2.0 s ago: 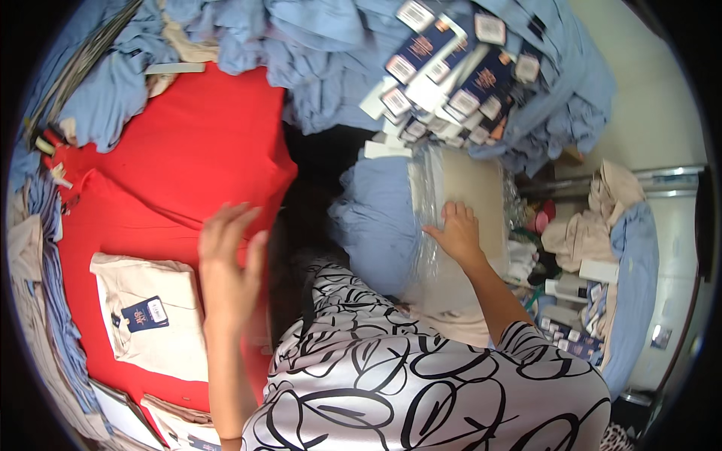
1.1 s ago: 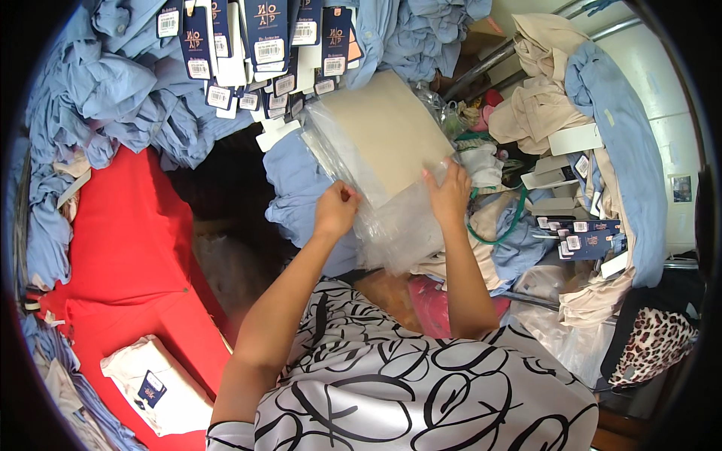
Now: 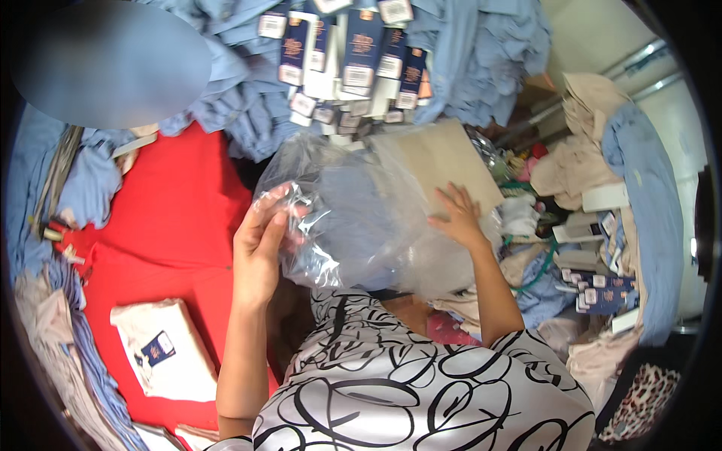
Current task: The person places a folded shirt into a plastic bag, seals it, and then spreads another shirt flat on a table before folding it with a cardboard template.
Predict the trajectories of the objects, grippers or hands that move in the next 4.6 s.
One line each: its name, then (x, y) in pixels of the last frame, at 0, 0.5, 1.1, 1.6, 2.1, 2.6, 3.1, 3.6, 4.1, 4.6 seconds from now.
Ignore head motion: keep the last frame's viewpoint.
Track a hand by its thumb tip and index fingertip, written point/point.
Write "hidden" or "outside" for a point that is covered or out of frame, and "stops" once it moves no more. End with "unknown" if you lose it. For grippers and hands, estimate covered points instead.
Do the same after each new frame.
clear plastic bag: (344, 214) (201, 243) outside outside outside outside outside outside (260, 362) (232, 340)
left hand: (283, 214)/(290, 190) (201, 311)/(172, 296) outside outside outside outside outside outside (236, 393)/(237, 391) (211, 374)/(207, 378)
right hand: (431, 219)/(440, 193) (244, 130)/(236, 112) outside outside outside (190, 448)/(198, 445) outside (155, 437)/(150, 431) (209, 313)/(207, 309) (182, 279)/(182, 276)

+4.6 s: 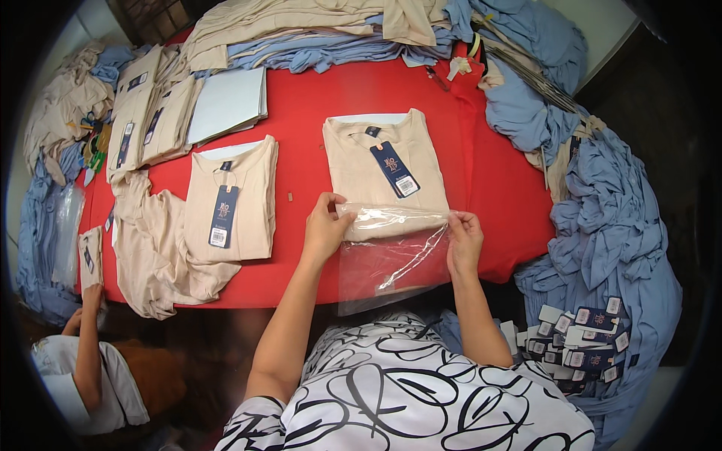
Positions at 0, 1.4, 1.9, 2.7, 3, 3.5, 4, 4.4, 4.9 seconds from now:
clear plastic bag: (393, 254) (396, 219) (392, 211) (384, 214) (386, 211) (389, 216) (386, 218) (387, 213) (384, 204)
folded beige shirt with tag: (386, 175) (384, 159) (380, 162) (379, 172) (382, 172) (383, 173) (382, 172) (380, 171) (381, 180)
left hand: (352, 216)/(342, 206) (340, 185)/(331, 161) (328, 154)/(326, 149) (324, 126)/(322, 127) (328, 122)/(325, 125) (402, 123)/(396, 123) (361, 139)/(349, 130) (333, 168)/(324, 166) (325, 131)/(321, 137)
right hand: (454, 215)/(455, 214) (423, 157)/(424, 157) (414, 130)/(416, 129) (338, 122)/(336, 124) (345, 115)/(343, 115) (407, 117)/(403, 115) (411, 143)/(406, 117) (414, 161)/(416, 152) (403, 133)/(408, 129)

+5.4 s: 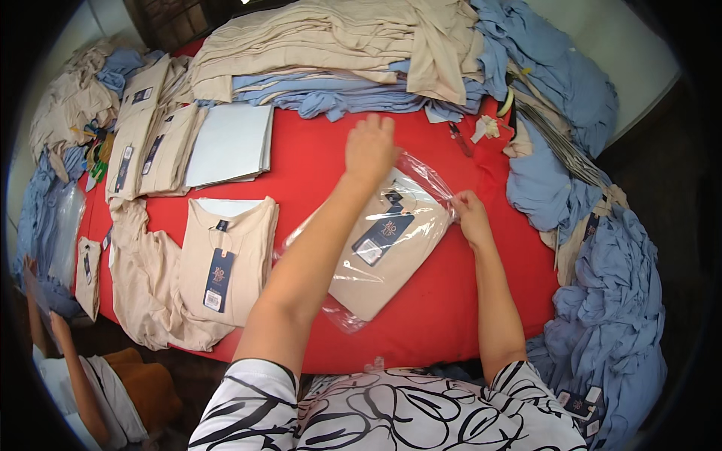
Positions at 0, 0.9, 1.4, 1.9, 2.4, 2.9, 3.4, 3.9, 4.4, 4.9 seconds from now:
clear plastic bag: (372, 242) (361, 249) (362, 204) (361, 220) (357, 217) (343, 217) (343, 222) stops
folded beige shirt with tag: (375, 242) (355, 246) (355, 192) (358, 214) (356, 208) (340, 206) (339, 209) (342, 213) (341, 215) (339, 218)
left hand: (402, 142)/(386, 128) (453, 299)/(460, 274) (401, 244)/(397, 213) (365, 308)/(339, 264) (357, 279)/(366, 261) (350, 280)/(362, 272) (353, 297)/(364, 278) (335, 276)/(351, 271) (341, 272)/(352, 265) (343, 273)/(357, 269)
right hand: (451, 199)/(451, 202) (426, 262)/(419, 253) (416, 243)/(409, 229) (372, 291)/(348, 279) (395, 287)/(384, 265) (295, 200)/(294, 170) (335, 184)/(342, 154) (351, 308)/(349, 301) (354, 329)/(354, 322) (342, 314)/(345, 313)

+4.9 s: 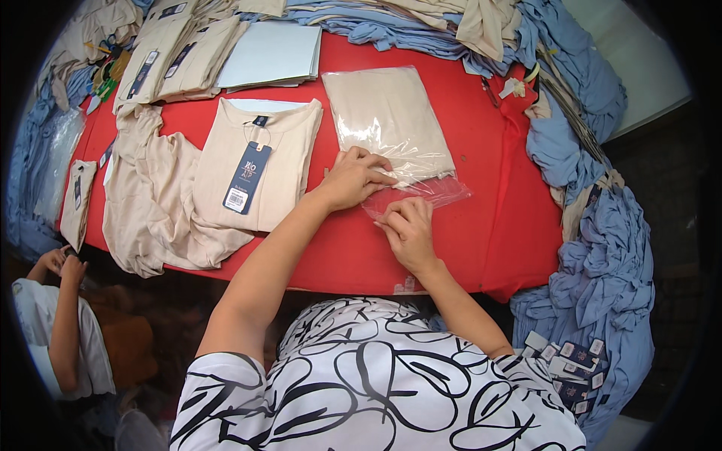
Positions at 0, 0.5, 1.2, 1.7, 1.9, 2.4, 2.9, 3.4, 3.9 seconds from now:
clear plastic bag: (389, 138) (401, 144) (406, 132) (413, 135) (411, 137) (408, 133) (399, 133) (400, 128) (405, 113)
folded beige shirt with tag: (387, 127) (399, 128) (404, 122) (411, 125) (409, 126) (408, 131) (399, 133) (400, 128) (405, 113)
left hand: (379, 187)/(393, 184) (390, 190)/(398, 186) (412, 197)/(424, 190) (411, 198)/(425, 192) (407, 202)/(422, 196) (397, 224)/(387, 186) (352, 192)/(352, 204) (354, 195)/(321, 212) (393, 121)/(401, 106)
right hand: (379, 224)/(384, 223) (433, 224)/(431, 208) (450, 241)/(447, 227) (469, 248)/(470, 239) (462, 232)/(464, 224) (456, 151)/(449, 158) (441, 149)/(441, 152) (454, 126)/(458, 125) (354, 179)/(368, 136)

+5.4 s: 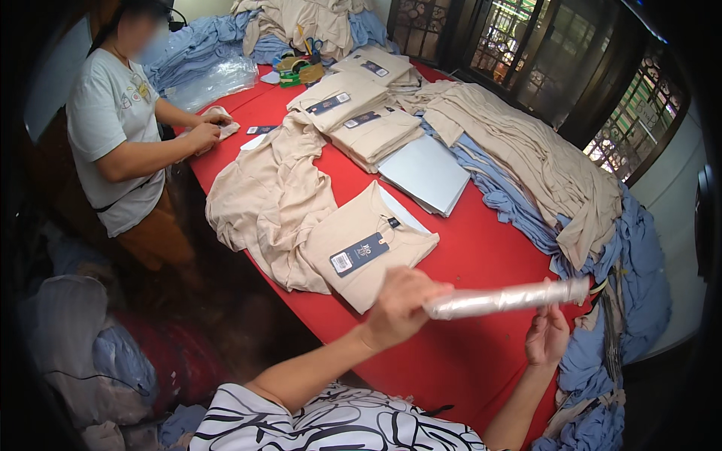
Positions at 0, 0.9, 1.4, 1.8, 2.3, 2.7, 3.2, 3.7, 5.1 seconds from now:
clear plastic bag: (508, 299) (259, 97) (274, 104) (269, 100) (275, 101) stops
folded beige shirt with tag: (508, 299) (259, 97) (274, 104) (269, 100) (275, 101) stops
folded beige shirt with tag: (367, 246) (367, 246) (367, 246) (367, 246) (367, 246) (374, 249) (375, 194) (394, 142) (386, 130)
left hand: (433, 302)/(446, 289) (249, 109)/(242, 102) (266, 134)/(265, 123) (260, 126)/(256, 113) (359, 203)/(356, 193) (394, 195)/(391, 186) (384, 146)/(386, 142) (392, 107)/(396, 105) (385, 274)/(396, 252)
right hand: (558, 303)/(548, 280) (467, 317)/(478, 310) (471, 324)/(482, 318) (465, 315)/(477, 308) (449, 254)/(458, 249) (435, 248)/(443, 239) (438, 194)/(436, 181) (430, 132)/(426, 124) (464, 314)/(466, 305)

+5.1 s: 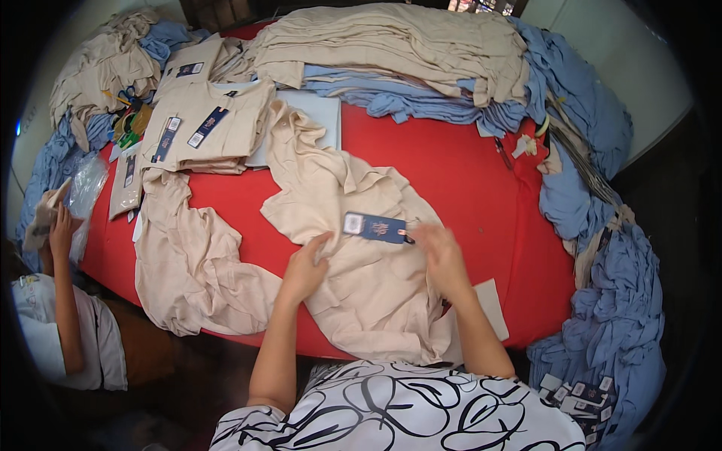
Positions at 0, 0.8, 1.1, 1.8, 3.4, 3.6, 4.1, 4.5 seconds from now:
loose beige long-sleeved shirt: (367, 259) (402, 299) (399, 298) (423, 244) (431, 254) (426, 259) (426, 261) (414, 238)
left hand: (322, 257)/(317, 230) (240, 328)/(239, 317) (318, 219)/(294, 208) (336, 141)/(309, 110) (286, 319)/(284, 315) (298, 317)/(298, 308) (299, 309)/(289, 297) (357, 166)/(359, 156)
right hand: (422, 244)/(418, 234) (540, 271)/(549, 256) (475, 269)/(481, 245) (548, 199)/(551, 195) (542, 319)/(538, 312) (540, 318)/(536, 315) (529, 283)/(532, 278) (520, 155)/(526, 159)

